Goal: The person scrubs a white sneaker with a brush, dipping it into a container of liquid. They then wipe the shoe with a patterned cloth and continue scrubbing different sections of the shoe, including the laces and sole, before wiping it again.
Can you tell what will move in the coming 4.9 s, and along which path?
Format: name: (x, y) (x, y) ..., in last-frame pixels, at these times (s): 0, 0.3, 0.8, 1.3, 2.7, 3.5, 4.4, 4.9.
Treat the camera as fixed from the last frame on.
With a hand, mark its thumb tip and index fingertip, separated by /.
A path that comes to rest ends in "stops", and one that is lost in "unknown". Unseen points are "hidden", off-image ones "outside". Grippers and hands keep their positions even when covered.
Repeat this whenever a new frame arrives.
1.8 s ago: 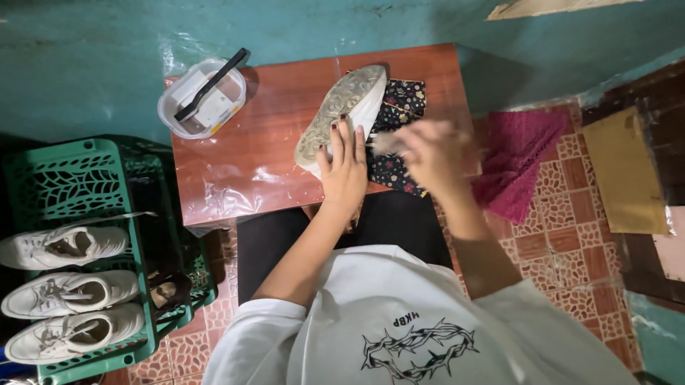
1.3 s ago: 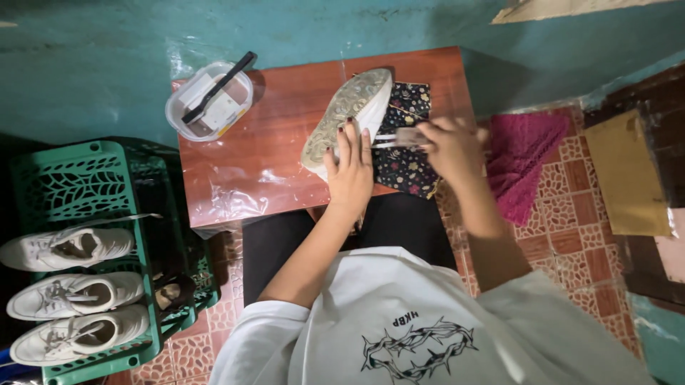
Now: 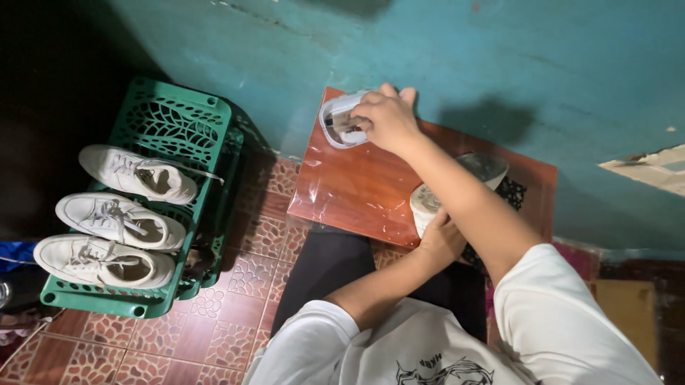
white lace-up sneaker: (458, 195) (463, 201) (480, 181) (500, 191) (483, 195) (483, 194) (480, 200) (476, 195)
small wooden scrub brush: (351, 121) (378, 111) (555, 202) (535, 230) (506, 226) (531, 219) (530, 224) (524, 231)
left hand: (468, 232)/(469, 231) (472, 237)/(473, 230) (482, 214)/(493, 196) (493, 223)/(509, 207) (482, 225)/(491, 210) (480, 227)/(489, 212) (480, 221)/(484, 208) (478, 220)/(481, 210)
right hand: (362, 124)/(357, 122) (388, 121)/(385, 113) (562, 214)/(566, 202) (533, 244)/(528, 233) (496, 239)/(502, 230) (519, 231)/(527, 225) (520, 234)/(523, 233) (514, 237)/(517, 239)

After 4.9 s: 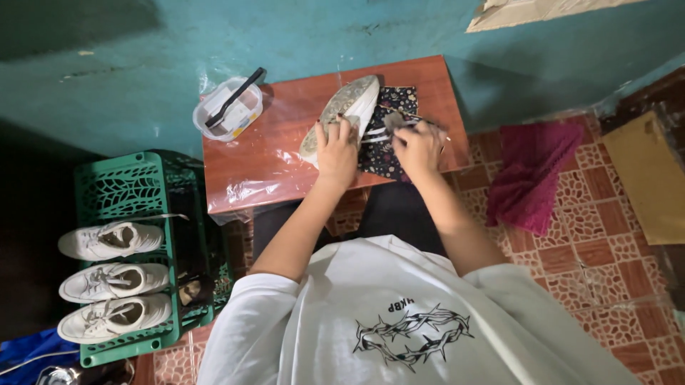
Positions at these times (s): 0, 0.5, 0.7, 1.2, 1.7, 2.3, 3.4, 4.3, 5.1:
white lace-up sneaker: (341, 117) (341, 118) (340, 117) (340, 117) (339, 116) (341, 117) (341, 116) (336, 105) (327, 100)
small wooden scrub brush: (398, 125) (380, 137) (416, 118) (400, 123) (401, 114) (404, 121) (385, 129) (383, 123) (402, 103)
left hand: (354, 137)/(354, 126) (355, 135)/(353, 127) (354, 133)/(353, 127) (354, 136)/(354, 128) (355, 134)/(355, 127) (355, 136)/(356, 129) (356, 134)/(355, 127) (340, 145)/(339, 115) (329, 129)/(341, 110)
right hand: (395, 135)/(397, 135) (379, 152)/(381, 156) (411, 131)/(415, 127) (402, 131)/(401, 135) (415, 120)/(399, 114) (416, 124)/(402, 125) (392, 127)/(386, 133) (373, 132)/(383, 117) (391, 108)/(405, 103)

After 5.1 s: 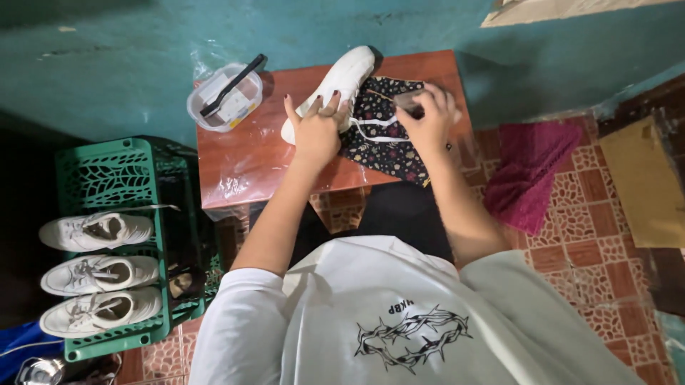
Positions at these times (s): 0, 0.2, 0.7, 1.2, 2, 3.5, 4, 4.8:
white lace-up sneaker: (332, 94) (333, 94) (356, 97) (351, 96) (342, 92) (315, 47) (302, 58) (319, 50)
small wooden scrub brush: (411, 102) (385, 122) (451, 84) (462, 102) (467, 112) (257, 192) (334, 163) (286, 178)
black floral cloth: (387, 130) (387, 130) (387, 130) (387, 130) (387, 130) (301, 149) (337, 121) (327, 141)
left hand: (333, 124)/(346, 105) (332, 122)/(346, 108) (340, 100)/(348, 86) (346, 97)/(345, 59) (341, 136)/(333, 102) (305, 88)/(269, 90) (296, 97)/(273, 86) (305, 101)/(282, 89)
right hand: (400, 106)/(415, 102) (374, 133)/(386, 119) (440, 81)/(457, 77) (454, 98)/(469, 98) (462, 104)/(477, 107) (251, 212)/(260, 189) (320, 175)/(326, 155) (282, 185)/(266, 157)

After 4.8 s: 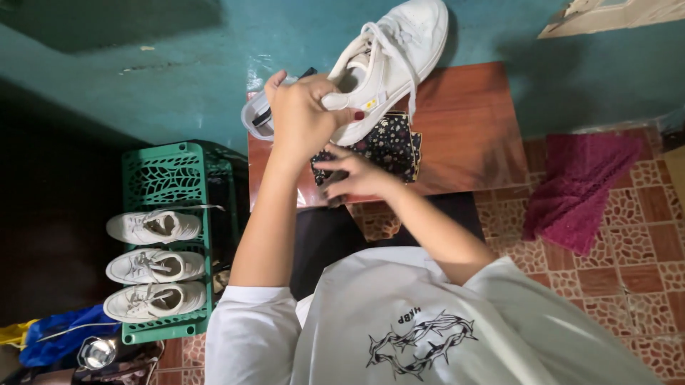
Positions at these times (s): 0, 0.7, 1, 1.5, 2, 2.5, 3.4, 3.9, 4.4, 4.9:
white lace-up sneaker: (381, 67) (347, 115) stops
small wooden scrub brush: (333, 188) (429, 159) (462, 145) (461, 139) (448, 134) (396, 145) (392, 149) (403, 133) (371, 164) (373, 152)
left hand: (363, 116)/(341, 105) (339, 147)/(332, 127) (383, 125)/(392, 107) (376, 186)/(386, 174) (347, 168)/(362, 137) (336, 151)/(328, 144) stops
right hand: (329, 195)/(314, 167) (443, 148)/(421, 125) (473, 131)/(462, 116) (473, 126)/(463, 119) (465, 119)/(452, 115) (385, 158)/(392, 133) (383, 159)/(391, 144) (392, 144)/(405, 131) (363, 175)/(370, 161) (362, 168)/(373, 135)

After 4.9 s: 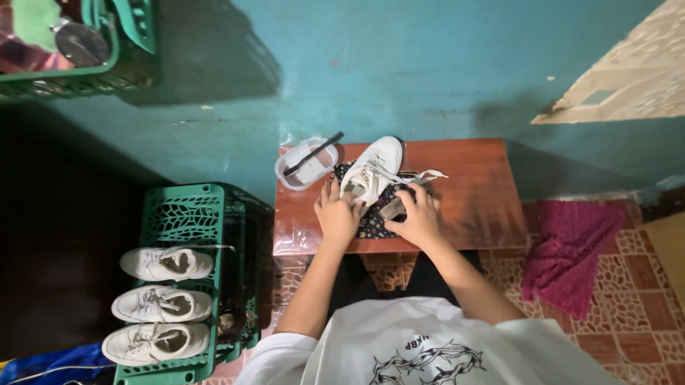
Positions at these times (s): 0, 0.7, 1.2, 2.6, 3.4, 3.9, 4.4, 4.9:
small wooden scrub brush: (396, 207) (393, 190) (388, 186) (405, 202) (431, 206) (470, 197) (489, 200) (491, 200)
left hand: (362, 205)/(355, 199) (364, 205)/(358, 200) (362, 211)/(358, 202) (358, 198)/(351, 197) (358, 199)/(352, 198) (402, 173)/(408, 158) (410, 212)/(412, 210) (399, 242)/(405, 222)
right hand: (384, 221)/(396, 193) (378, 207)/(398, 169) (380, 206)/(398, 167) (393, 221)/(410, 181) (418, 224)/(440, 190) (453, 206)/(488, 185) (477, 205)/(513, 193) (477, 204)/(512, 195)

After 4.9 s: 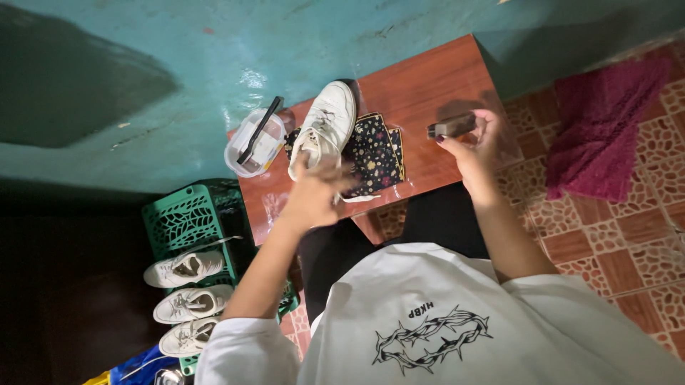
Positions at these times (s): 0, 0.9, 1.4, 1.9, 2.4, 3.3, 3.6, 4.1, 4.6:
white lace-up sneaker: (323, 130) (344, 165) (346, 164) (341, 156) (322, 151) stops
small wooden scrub brush: (453, 126) (407, 107) (416, 108) (370, 140) (355, 132) (335, 146) (341, 145) (342, 141) (343, 139)
left hand: (356, 207)/(357, 184) (316, 188)/(309, 188) (319, 192)/(312, 191) (323, 189)/(315, 191) (317, 186)/(311, 185) (342, 184)/(344, 176) stops
right hand: (437, 136)/(476, 112) (394, 133)/(428, 87) (400, 130)/(438, 89) (367, 168)/(390, 122) (348, 154)/(364, 109) (336, 176)/(334, 112) (341, 173)/(346, 117) (337, 168)/(348, 110) (334, 169)/(345, 108)

